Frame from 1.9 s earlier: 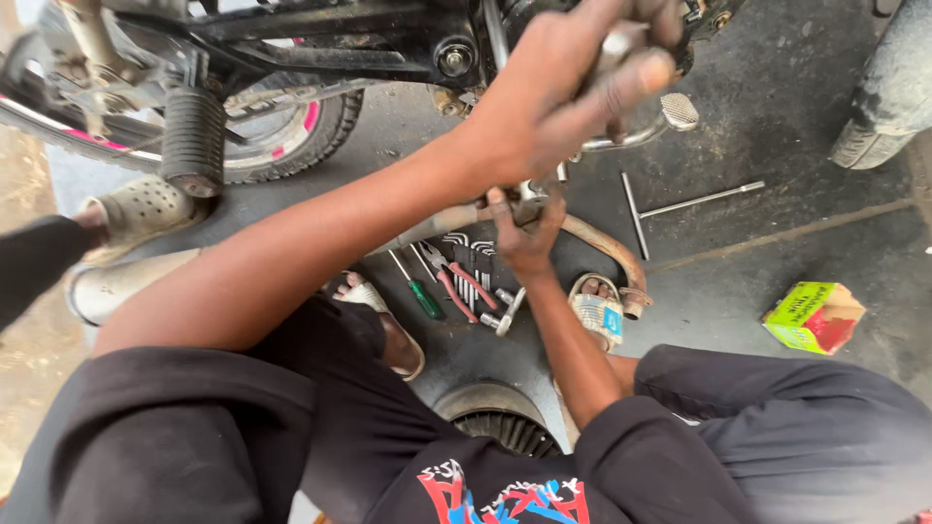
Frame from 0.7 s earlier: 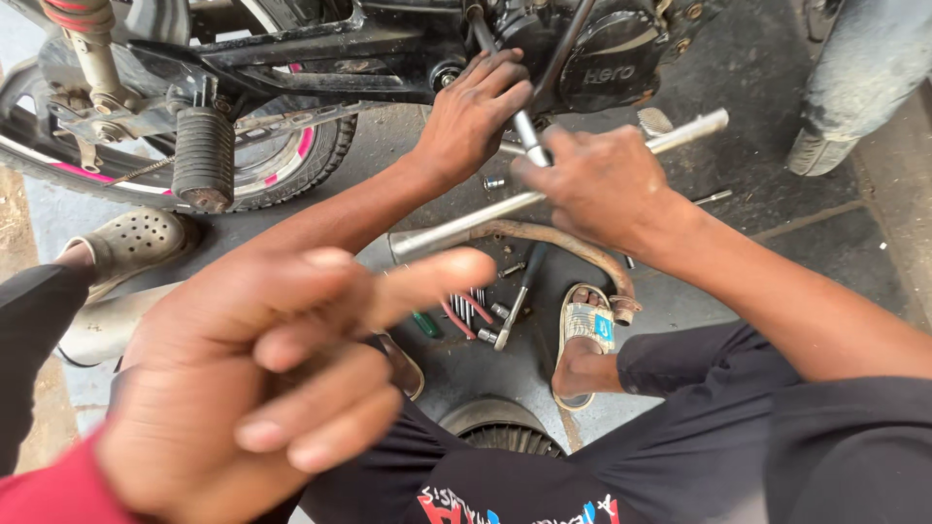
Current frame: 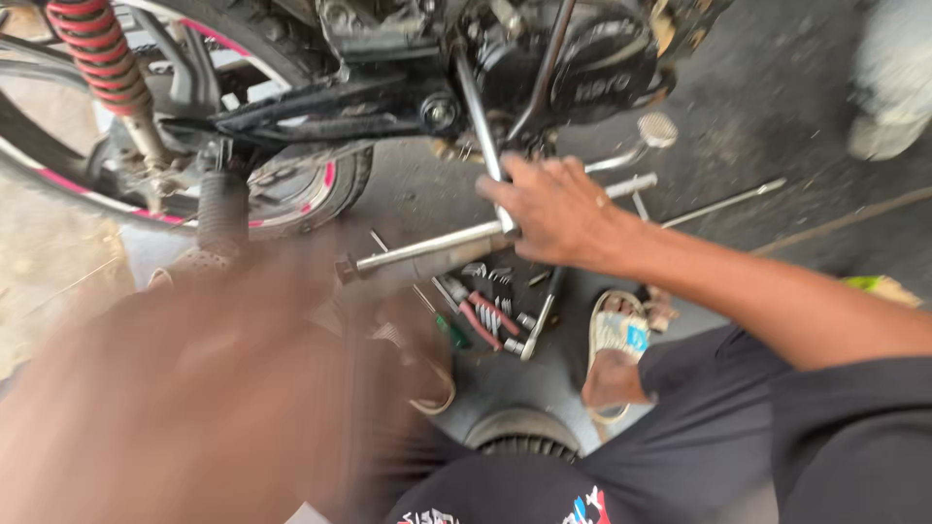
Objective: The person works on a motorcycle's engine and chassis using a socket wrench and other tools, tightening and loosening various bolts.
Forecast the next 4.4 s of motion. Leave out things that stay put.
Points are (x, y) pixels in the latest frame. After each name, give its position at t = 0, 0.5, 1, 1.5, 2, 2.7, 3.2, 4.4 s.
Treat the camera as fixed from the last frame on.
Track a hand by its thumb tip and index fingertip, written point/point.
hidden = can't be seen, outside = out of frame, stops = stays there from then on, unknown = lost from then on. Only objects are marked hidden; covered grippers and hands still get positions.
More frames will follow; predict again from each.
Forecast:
large sliding T-handle socket wrench with extension: (507, 221) (517, 225) (509, 208) (505, 212) (504, 215) (462, 179) (495, 192) (486, 202)
left hand: (289, 239)/(313, 184) (440, 310)/(428, 300) (278, 171)/(327, 150) (268, 193)/(312, 198) (268, 148)/(322, 176) (732, 144)/(710, 133) (456, 166)/(439, 158) (288, 226)/(332, 219)
right hand: (512, 236)/(483, 183) (514, 229)/(487, 180) (548, 219)/(548, 194) (559, 229)/(555, 216) (545, 246)/(549, 238) (391, 209)/(392, 233) (403, 160)/(387, 179) (557, 218)/(566, 193)

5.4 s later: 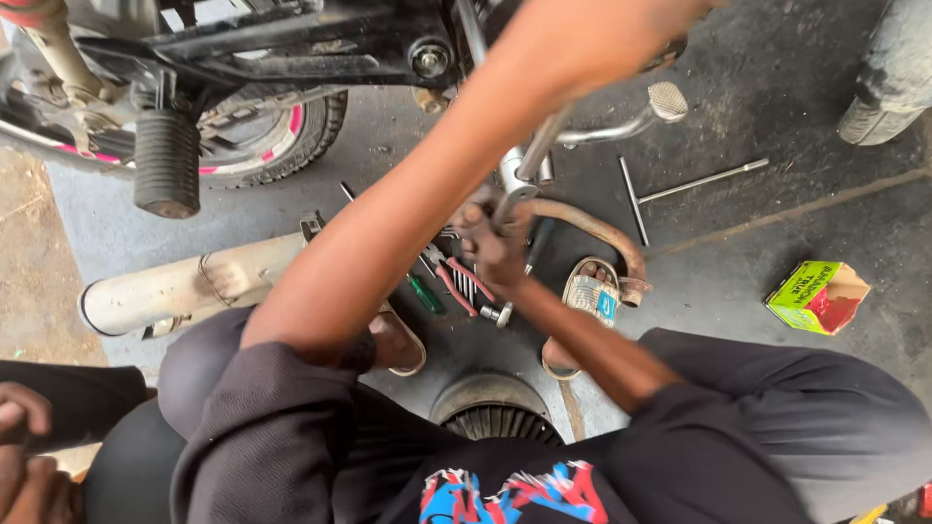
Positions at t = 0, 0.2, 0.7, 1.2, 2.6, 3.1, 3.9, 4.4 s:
large sliding T-handle socket wrench with extension: (520, 178) (498, 156) (535, 173) (531, 207) (484, 185) (475, 160) (497, 172) (482, 176)
left hand: (692, 20)/(712, 1) (832, 76)/(790, 68) (348, 197)/(372, 202) (331, 226)/(369, 219) outside/(393, 53) (842, 107)/(769, 102) (289, 180)/(328, 168) (269, 188)/(305, 172)
right hand: (464, 215)/(470, 223) (402, 211)/(401, 205) (503, 174)/(520, 148) (539, 190)/(592, 110) (483, 241)/(505, 239) (368, 205)/(371, 218) (370, 158)/(375, 160) (586, 148)/(617, 64)

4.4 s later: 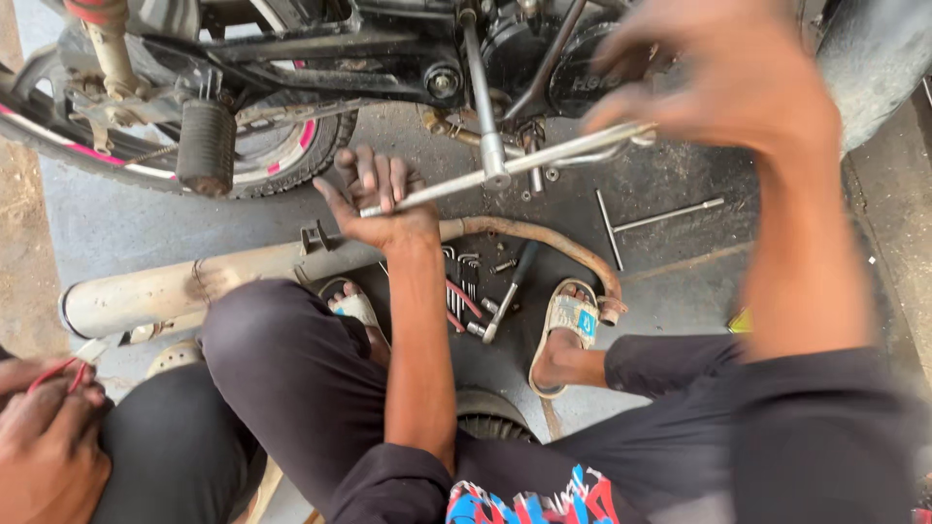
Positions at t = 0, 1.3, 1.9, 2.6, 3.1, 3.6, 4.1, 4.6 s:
large sliding T-handle socket wrench with extension: (497, 170) (517, 171) (517, 170) (505, 177) (512, 168) (502, 154) (482, 99) (493, 149)
left hand: (307, 178)/(343, 162) outside/(651, 33) (640, 123)/(641, 81) (312, 187)/(353, 193) (301, 189)/(347, 198) (250, 101)/(320, 135) outside/(690, 7) (607, 107)/(582, 70)
right hand: (597, 125)/(617, 65) (443, 255)/(454, 254) (407, 175)/(406, 191) (554, 257)/(559, 181) (568, 186)/(554, 165) (549, 198)/(544, 182) (433, 213)/(430, 212) (404, 123)/(390, 137)

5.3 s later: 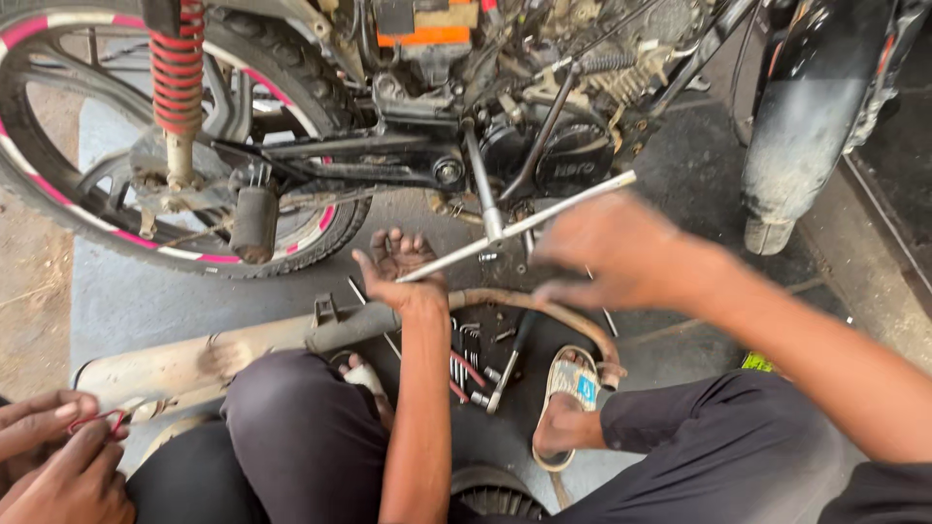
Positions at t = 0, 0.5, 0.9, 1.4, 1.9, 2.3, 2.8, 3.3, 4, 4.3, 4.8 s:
large sliding T-handle socket wrench with extension: (497, 236) (493, 236) (491, 220) (510, 207) (510, 213) (538, 197) (514, 228) (512, 218) (518, 221) (505, 225) (500, 218)
left hand: (348, 252)/(379, 237) (335, 240)/(359, 230) (289, 165)/(339, 144) (701, 159)/(673, 160) (628, 214)/(609, 190) (379, 204)/(410, 193) (348, 247)/(389, 223) (345, 261)/(389, 238) (349, 239)/(382, 223) (324, 234)/(370, 217) (315, 158)/(365, 177)
right hand: (554, 305)/(553, 257) (558, 241)/(528, 226) (532, 265)/(527, 243) (441, 271)/(443, 253) (435, 196)/(415, 209) (450, 184)/(445, 187) (505, 248)/(532, 235) (552, 148)/(586, 149) (555, 231)/(585, 201) (547, 251)/(578, 238) (531, 256)/(530, 247)

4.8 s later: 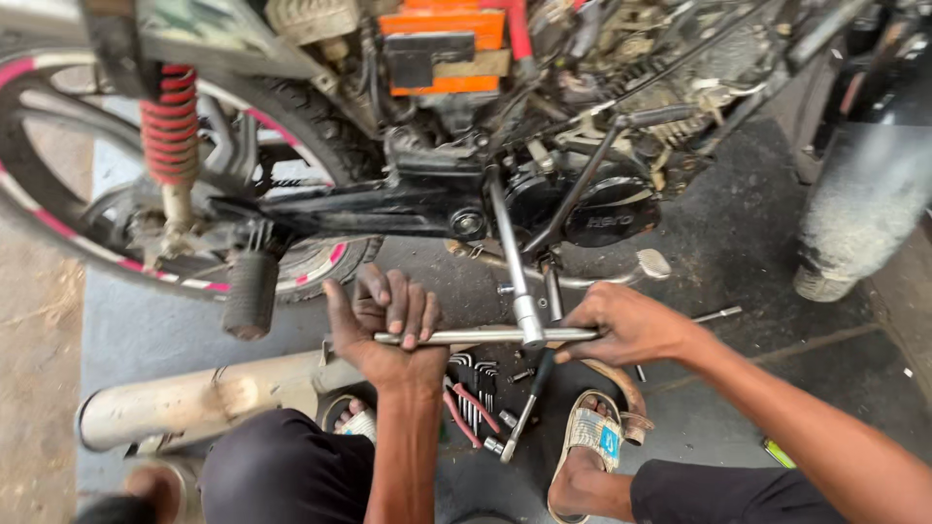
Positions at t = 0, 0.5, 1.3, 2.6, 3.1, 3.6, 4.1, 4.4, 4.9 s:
large sliding T-handle socket wrench with extension: (533, 336) (517, 291) (541, 332) (519, 343) (528, 339) (535, 335) (529, 344) (528, 327) (525, 330)
left hand: (316, 277)/(375, 302) (695, 204)/(686, 228) (387, 364)/(378, 358) (271, 327)/(338, 338) (514, 217)/(453, 258) (495, 245)/(481, 248) (439, 267)/(463, 257) (424, 243)/(450, 250) (638, 185)/(632, 221)
right hand: (564, 365)/(563, 347) (469, 359)/(472, 348) (452, 313)/(443, 323) (614, 339)/(576, 318) (548, 341)/(537, 329) (566, 350)/(547, 348) (556, 361)/(549, 365) (554, 351)/(543, 354) (488, 364)/(501, 376)

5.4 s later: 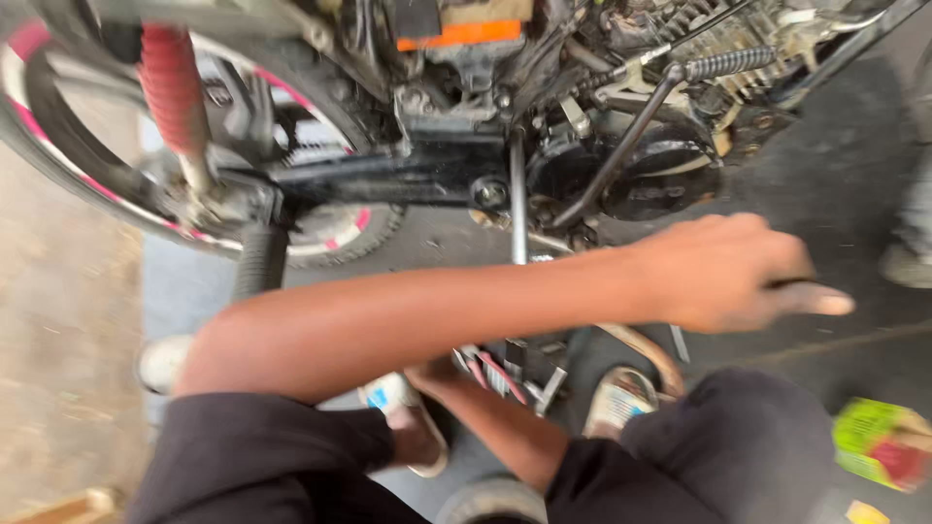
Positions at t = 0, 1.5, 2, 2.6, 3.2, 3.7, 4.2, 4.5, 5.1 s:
large sliding T-handle socket wrench with extension: (520, 256) (590, 357) (617, 366) (627, 384) (670, 423) (701, 377) (712, 375) (681, 381) (564, 365)
right hand: (400, 304)/(406, 307) (575, 335)/(568, 328) (599, 346)/(591, 344) (610, 357)/(610, 353) (656, 405)/(635, 393) (676, 419)/(659, 400) (702, 391)/(678, 387) (632, 413)/(634, 401) (539, 394)/(553, 367)

